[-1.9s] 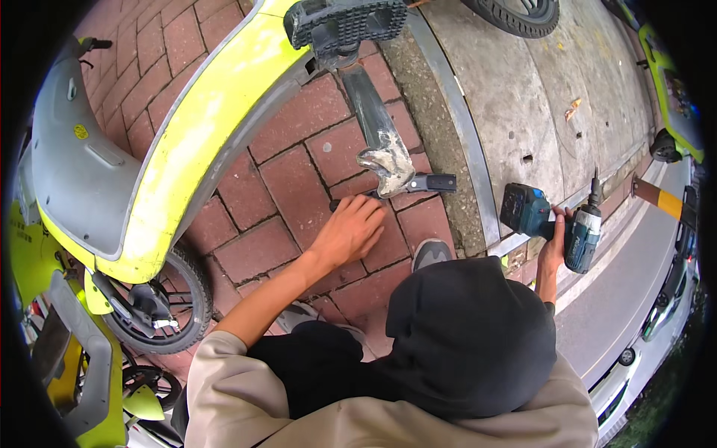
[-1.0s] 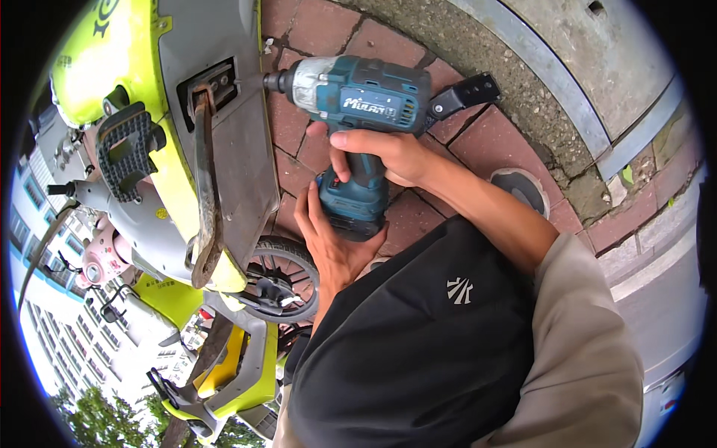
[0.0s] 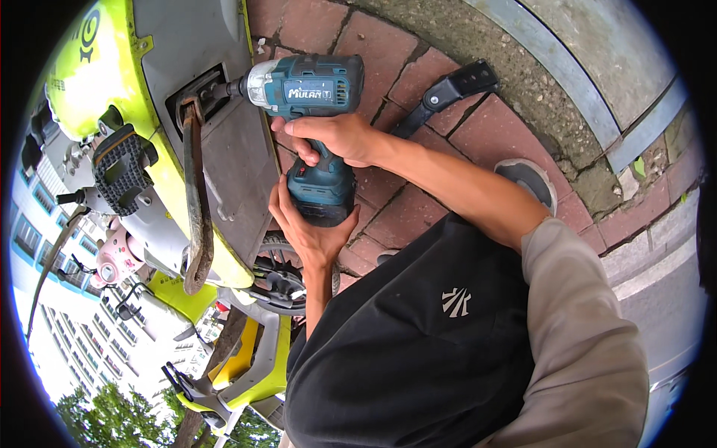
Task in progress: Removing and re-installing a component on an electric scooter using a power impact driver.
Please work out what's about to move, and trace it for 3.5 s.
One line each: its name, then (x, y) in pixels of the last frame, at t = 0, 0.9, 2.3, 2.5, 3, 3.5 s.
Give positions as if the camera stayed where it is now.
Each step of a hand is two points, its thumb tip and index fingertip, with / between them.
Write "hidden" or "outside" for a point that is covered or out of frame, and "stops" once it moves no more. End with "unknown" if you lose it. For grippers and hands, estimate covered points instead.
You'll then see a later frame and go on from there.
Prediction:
teal cordless impact driver: (310, 106) (366, 137) (321, 103) (322, 103) (321, 103) (312, 105)
left hand: (350, 206)/(282, 176) (385, 239)/(316, 210) (353, 205)/(292, 176) (353, 204)/(292, 175) (344, 217)/(282, 186) (330, 247)/(264, 204)
right hand: (287, 129)/(280, 132) (344, 160)/(327, 158) (301, 122)/(288, 124) (302, 123)/(291, 124) (300, 123)/(287, 128) (284, 119)/(282, 130)

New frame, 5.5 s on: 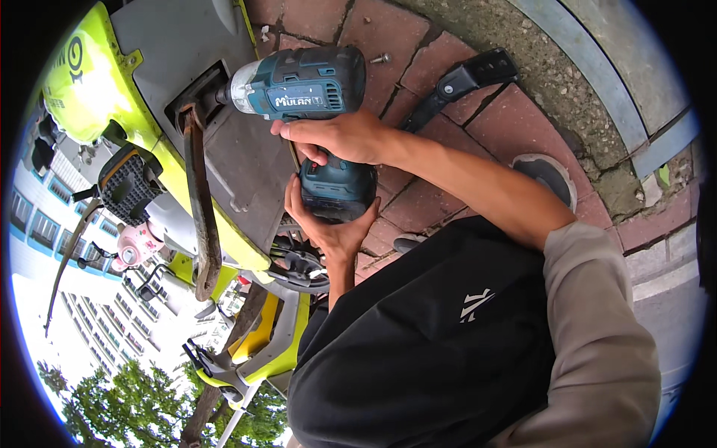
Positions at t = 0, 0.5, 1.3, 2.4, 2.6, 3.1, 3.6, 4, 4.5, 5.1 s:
teal cordless impact driver: (308, 106) (303, 110) (322, 101) (365, 372) hidden hidden hidden hidden hidden hidden
worn rusty kickstand: (201, 199) (201, 199) (190, 224) (397, 158) (566, 52) hidden hidden hidden hidden hidden
black kickstand: (435, 101) (435, 101) (435, 101) (435, 101) (435, 101) (411, 122) (320, 210) (384, 218) (284, 232) (272, 213)
small silver bolt: hidden hidden hidden hidden (360, 75) (360, 75) (360, 75) (360, 75) (352, 73) (409, 100)
left hand: (373, 196)/(296, 180) (360, 230)/(279, 204) (243, 293)/(233, 203) (451, 181)/(370, 164) (542, 87)/(519, 49) (440, 122)/(413, 99) (412, 195)/(399, 184) (500, 198)/(474, 194) (267, 188)/(314, 197) (241, 186)/(288, 190)
right hand: (285, 133)/(277, 136) (266, 149)/(268, 156) (282, 135)/(290, 144) (601, 85)/(560, 39) unknown

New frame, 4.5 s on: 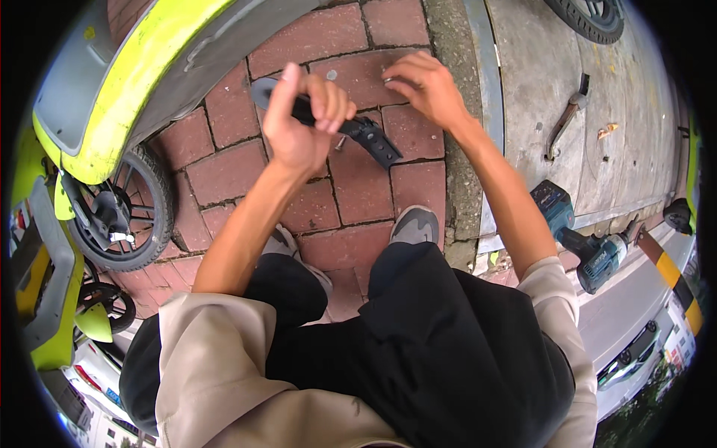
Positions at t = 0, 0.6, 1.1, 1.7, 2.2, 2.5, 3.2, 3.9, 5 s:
teal cordless impact driver: (587, 251) (587, 251) (587, 251) (596, 239) (531, 203) (488, 187) (476, 170) (413, 134) (386, 79)
black kickstand: (325, 116) (374, 94) (372, 101) (367, 99) (330, 73) (344, 51) (349, 52) (457, 73) (438, 14)
small silver bolt: (388, 77) (415, 125) hidden hidden hidden hidden hidden hidden hidden
left hand: (290, 69)/(315, 120) (303, 38)/(333, 91) (326, 67)/(347, 112) (349, 57)/(339, 102) (298, 18)/(301, 82) (249, 0)/(271, 68) outside/(280, 71) (479, 123)/(407, 116) (472, 77)/(428, 50)
right hand: (400, 87)/(395, 77) (416, 132)/(416, 121) (436, 161)/(453, 156) (583, 217)/(596, 213) (489, 189)/(488, 155) (443, 188)/(441, 190) (431, 173)/(430, 174) (394, 142)/(400, 117) (351, 76)/(344, 69)

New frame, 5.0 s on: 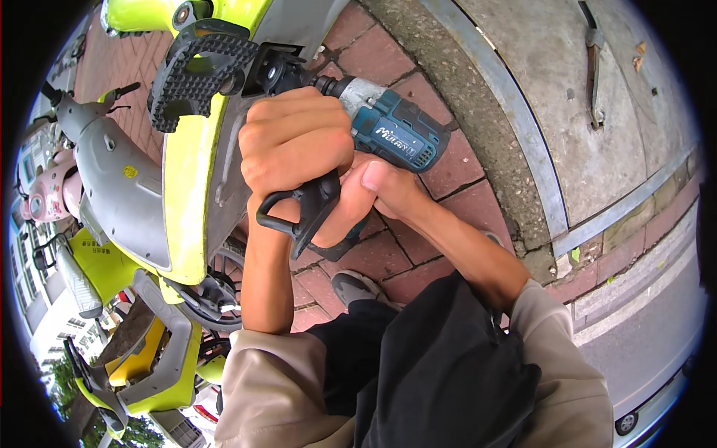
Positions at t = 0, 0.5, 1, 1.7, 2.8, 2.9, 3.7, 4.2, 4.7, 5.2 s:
teal cordless impact driver: (381, 137) (394, 134) (393, 138) (534, 248) (546, 206) (537, 199) (415, 134) (411, 131) (402, 135) (391, 135)
small silver bolt: (400, 127) (400, 127) (400, 127) (400, 127) (363, 130) (357, 129) (274, 72) (270, 72) (267, 71) (289, 70)
left hand: (378, 171)/(329, 168) (369, 159)/(331, 157) (361, 150)/(328, 153) (395, 117)/(385, 128) (360, 133)/(368, 116) (356, 136)/(360, 116) (270, 79)/(279, 70) (267, 79)/(275, 71) (263, 79)/(272, 69) (267, 91)/(276, 81)
right hand: (343, 157)/(336, 152) (345, 151)/(344, 147) (342, 154)/(338, 146) (482, 219)/(473, 203) (450, 220)/(433, 206) (444, 219)/(426, 207) (364, 151)/(349, 144) (362, 151)/(351, 141) (355, 154)/(346, 139) (350, 154)/(346, 145)

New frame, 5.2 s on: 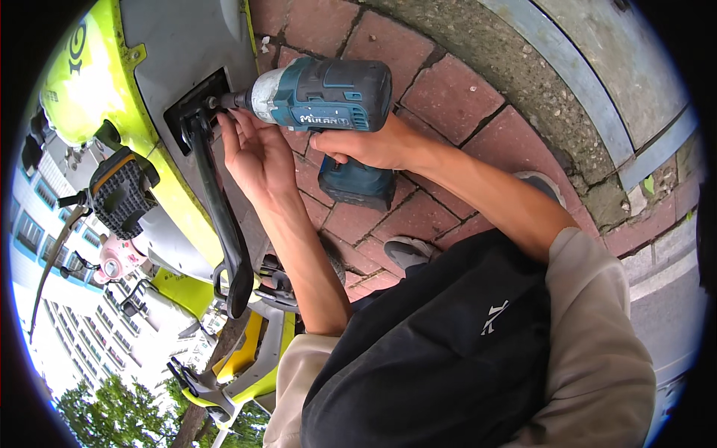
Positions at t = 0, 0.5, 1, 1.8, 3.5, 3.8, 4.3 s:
teal cordless impact driver: (333, 112) (330, 111) (325, 109) (502, 131) (452, 157) (376, 116) (348, 99)
small silver bolt: (392, 166) (392, 166) (392, 166) (392, 166) (300, 131) (239, 99) (230, 86)
left hand: (217, 121)/(223, 105) (381, 192)/(316, 168) (376, 191)/(316, 167) (359, 169)/(347, 167) (295, 136)/(299, 121) (232, 109)/(242, 97) (217, 98)/(227, 89)
right hand: (315, 144)/(310, 135) (310, 141)/(299, 136) (311, 138)/(306, 137) (478, 145)/(453, 130) (431, 185)/(413, 177) (354, 143)/(338, 141) (329, 125)/(314, 124)

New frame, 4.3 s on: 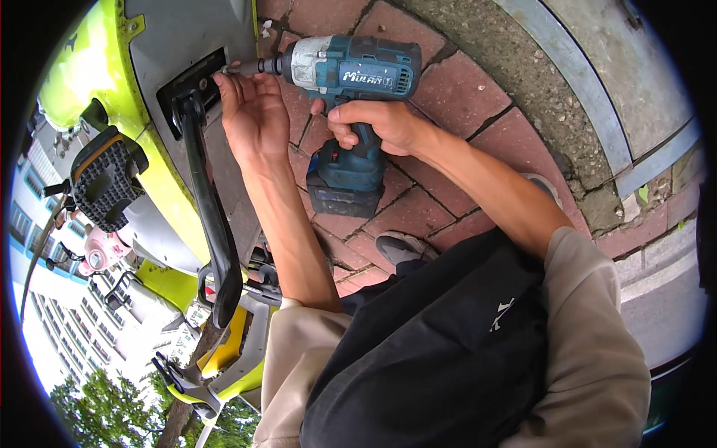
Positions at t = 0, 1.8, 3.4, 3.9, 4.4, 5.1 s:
teal cordless impact driver: (353, 90) (335, 87) (328, 102) (318, 117) (321, 104) (317, 107)
small silver bolt: (230, 68) (214, 76) hidden hidden hidden hidden
left hand: (213, 82)/(225, 73) (375, 180)/(316, 150) (360, 194)/(306, 167) (341, 254)/(276, 204) (351, 230)/(287, 195) (352, 216)/(291, 185)
right hand: (332, 115)/(315, 114) (314, 113)/(309, 112) (310, 136)/(296, 130) (290, 145)/(281, 144) (287, 136)/(290, 141) (290, 138)/(284, 137)

